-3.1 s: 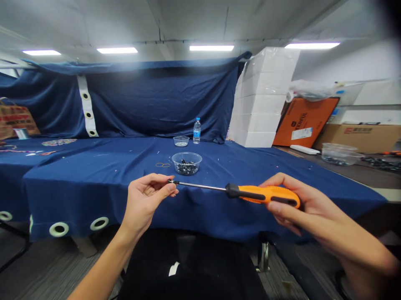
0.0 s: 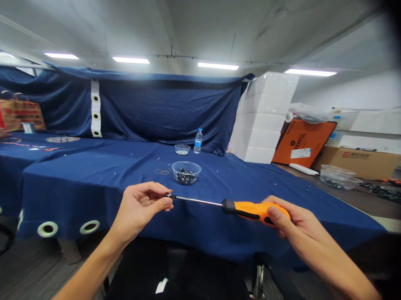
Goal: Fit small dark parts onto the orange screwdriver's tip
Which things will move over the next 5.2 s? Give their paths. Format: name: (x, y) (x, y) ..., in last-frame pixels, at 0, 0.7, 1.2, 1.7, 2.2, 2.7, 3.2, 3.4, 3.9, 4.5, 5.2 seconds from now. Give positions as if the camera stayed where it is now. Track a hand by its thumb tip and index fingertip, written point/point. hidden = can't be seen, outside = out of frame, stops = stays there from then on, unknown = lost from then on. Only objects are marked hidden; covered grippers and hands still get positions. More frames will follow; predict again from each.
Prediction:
orange and black screwdriver: (230, 207) (225, 207) (222, 205) (222, 209) (222, 213) (218, 213) (213, 216) (214, 227) (212, 229) (206, 232) (211, 218)
small dark part with screws: (169, 196) (164, 192) (163, 193) (161, 194) (161, 194) (158, 194) (155, 192) (155, 199) (152, 200) (150, 199) (153, 197)
left hand: (174, 199)/(169, 194) (170, 196)/(164, 193) (167, 196)/(162, 192) (165, 197)/(160, 194) (164, 196)/(159, 192) (162, 197)/(156, 193) (159, 196)/(153, 192) (158, 201)/(151, 198) (155, 204)/(149, 200) (153, 201)/(146, 201) (156, 200)/(150, 197)
right hand: (260, 205)/(259, 216) (252, 223)/(251, 201) (254, 210)/(247, 208) (249, 218)/(244, 212) (244, 217)/(242, 216) (235, 222)/(233, 214) (227, 231)/(219, 214) (221, 237)/(217, 227) (220, 244)/(215, 232) (214, 261)/(211, 225) (223, 229)/(219, 218)

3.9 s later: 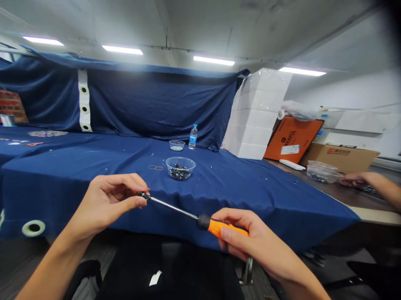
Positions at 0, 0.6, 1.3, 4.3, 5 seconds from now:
orange and black screwdriver: (204, 223) (199, 226) (204, 211) hidden (213, 222)
left hand: (147, 199)/(141, 195) (145, 197)/(137, 196) (149, 195)/(142, 192) (150, 202)/(143, 198) (154, 200)/(149, 195)
right hand: (212, 236)/(208, 225) (206, 252)/(204, 219) (215, 222)/(211, 211) unknown

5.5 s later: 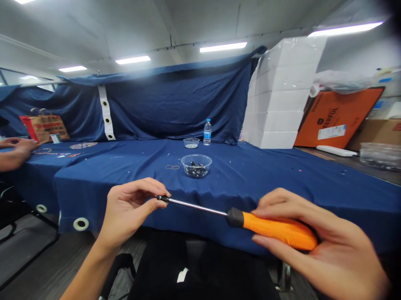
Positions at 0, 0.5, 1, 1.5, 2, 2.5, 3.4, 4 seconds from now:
orange and black screwdriver: (236, 217) (234, 222) (239, 227) (252, 209) (253, 208) (248, 217) (241, 220) (236, 217)
left hand: (168, 199)/(163, 197) (167, 198)/(163, 195) (171, 201)/(166, 197) (164, 198)/(158, 192) (162, 195)/(158, 192) (162, 198)/(159, 190) (164, 195)/(161, 184) (163, 195)/(160, 186)
right hand: (253, 238)/(253, 215) (248, 227)/(244, 218) (253, 224)/(242, 230) (267, 217)/(266, 206) (270, 217)/(269, 206) (267, 224)/(264, 213) (254, 239)/(263, 223) (251, 232)/(253, 220)

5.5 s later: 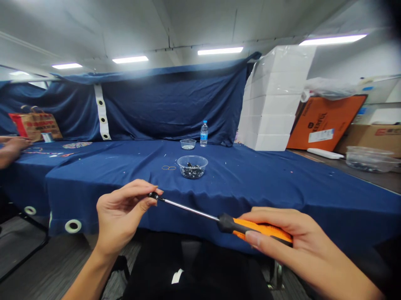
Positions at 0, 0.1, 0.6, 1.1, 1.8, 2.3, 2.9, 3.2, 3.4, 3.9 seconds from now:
orange and black screwdriver: (227, 223) (225, 221) (226, 220) (222, 218) (221, 218) (223, 214) (227, 215) (226, 221) (227, 217) (232, 222)
right hand: (239, 231)/(235, 224) (238, 234)/(234, 219) (242, 226)/(237, 217) (245, 231)/(241, 213) (243, 232)/(239, 217) (245, 232)/(246, 215) (248, 230)/(245, 216) (242, 237)/(237, 215) (246, 235)/(245, 219) (252, 217)/(241, 223)

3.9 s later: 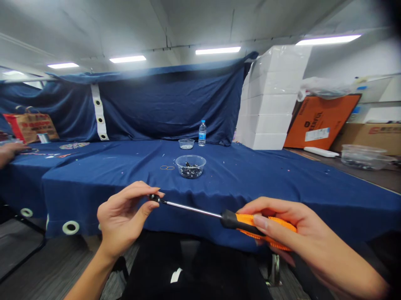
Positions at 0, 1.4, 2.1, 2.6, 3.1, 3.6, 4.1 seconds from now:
orange and black screwdriver: (230, 220) hidden hidden hidden (250, 211) (259, 216) (251, 222)
small dark part with screws: (156, 198) (145, 188) (144, 197) (147, 194) (164, 201) (167, 205) (165, 204)
left hand: (159, 200)/(157, 191) (147, 191)/(150, 180) (146, 210)/(161, 172) (146, 198)/(159, 184) (169, 200)/(169, 194) (169, 203)/(169, 195) (171, 203)/(165, 201)

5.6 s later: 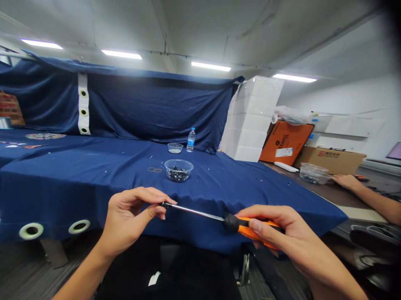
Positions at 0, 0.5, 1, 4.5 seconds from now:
small dark part with screws: (164, 205) (163, 205) (158, 200) (149, 197)
left hand: (165, 203)/(163, 204) (163, 205)/(163, 205) (163, 201)/(163, 193) (150, 193)/(154, 192)
right hand: (239, 220)/(233, 222) (240, 220)/(233, 223) (238, 220)/(230, 217) (253, 221)/(244, 213)

